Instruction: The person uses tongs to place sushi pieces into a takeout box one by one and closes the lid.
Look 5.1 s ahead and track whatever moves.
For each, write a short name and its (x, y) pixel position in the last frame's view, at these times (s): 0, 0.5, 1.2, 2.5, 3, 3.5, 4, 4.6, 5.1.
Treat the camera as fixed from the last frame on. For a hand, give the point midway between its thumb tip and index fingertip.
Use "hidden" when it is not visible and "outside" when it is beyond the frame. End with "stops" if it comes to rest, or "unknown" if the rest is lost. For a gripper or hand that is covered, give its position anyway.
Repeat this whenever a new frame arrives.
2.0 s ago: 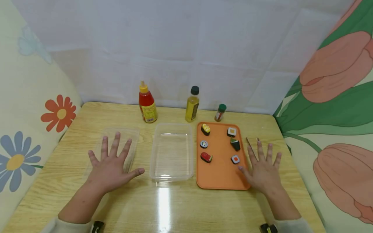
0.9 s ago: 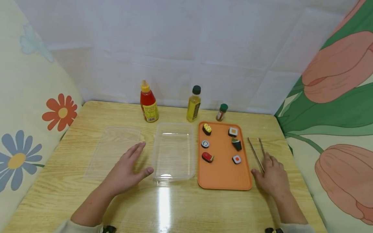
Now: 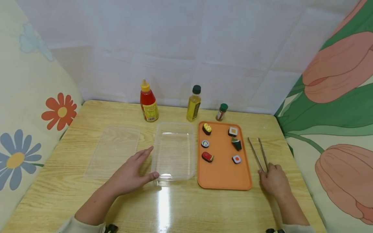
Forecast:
metal tongs: (260, 157) (257, 155) (258, 156) (254, 154) (242, 162) (234, 168) (233, 169) (232, 169) (231, 165)
right hand: (252, 166) (252, 164) (253, 161) (248, 164) (238, 170) (232, 175) (230, 176) (229, 175) (229, 172)

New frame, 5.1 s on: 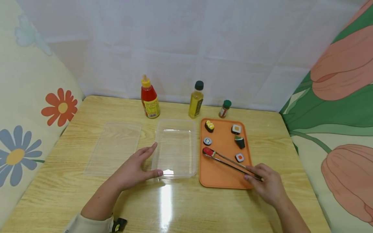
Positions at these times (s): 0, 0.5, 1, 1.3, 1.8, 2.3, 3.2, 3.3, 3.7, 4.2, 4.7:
metal tongs: (234, 166) (236, 160) (232, 152) (225, 147) (211, 141) (201, 136) (191, 133) (191, 132) (189, 132) (189, 132) (193, 133)
red-topped sushi piece: (209, 152) (208, 147) (202, 141) (196, 137) (184, 133) (176, 131) (168, 131) stops
right hand: (232, 172) (234, 167) (230, 159) (224, 154) (210, 146) (201, 140) (190, 134) (189, 134) (186, 133) (186, 132) (191, 134)

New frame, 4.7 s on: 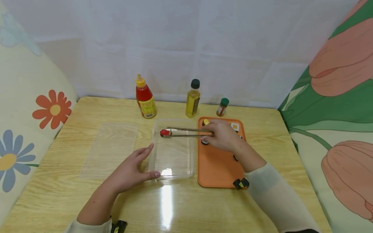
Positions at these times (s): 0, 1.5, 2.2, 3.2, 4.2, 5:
metal tongs: (190, 133) (217, 139) (228, 143) (230, 148) stops
right hand: (188, 133) (216, 145) (226, 150) (227, 154) (227, 154) (229, 151)

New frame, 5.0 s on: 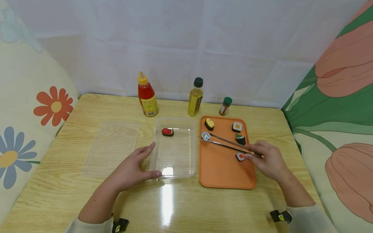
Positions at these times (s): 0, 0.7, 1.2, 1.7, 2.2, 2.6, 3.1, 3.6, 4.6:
metal tongs: (234, 146) (231, 144) (222, 142) (211, 143) (202, 141) (197, 139) (192, 138) (188, 137) (192, 139)
round white sushi roll: (206, 137) (200, 135) (193, 135) (182, 137) (173, 137) (169, 137) (166, 139) stops
right hand: (231, 152) (229, 149) (222, 148) (212, 147) (201, 144) (196, 142) (190, 139) (186, 137) (190, 139)

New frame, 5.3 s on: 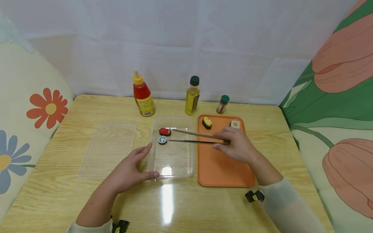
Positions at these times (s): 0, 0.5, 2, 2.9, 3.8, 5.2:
metal tongs: (199, 138) (207, 137) (229, 133) (228, 134) (228, 135) (222, 136)
yellow-topped sushi piece: (207, 122) (207, 122) (207, 122) (207, 122) (206, 123) (195, 124)
right hand: (200, 141) (207, 142) (226, 140) (225, 141) (226, 141) (221, 144)

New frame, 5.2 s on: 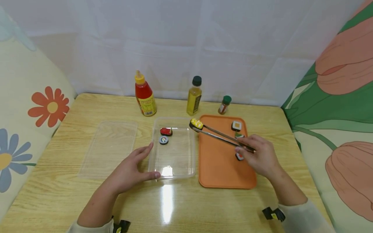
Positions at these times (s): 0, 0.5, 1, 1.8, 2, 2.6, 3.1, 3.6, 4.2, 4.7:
metal tongs: (224, 137) (212, 143) (203, 147) (191, 149) (189, 149) (186, 151) (188, 151) (194, 151) (201, 151) (209, 149)
yellow-topped sushi piece: (197, 124) (184, 133) (174, 140) (163, 146) (162, 147) (161, 151) stops
right hand: (223, 144) (212, 149) (203, 153) (190, 152) (188, 151) (186, 152) (188, 152) (193, 153) (201, 155) (209, 155)

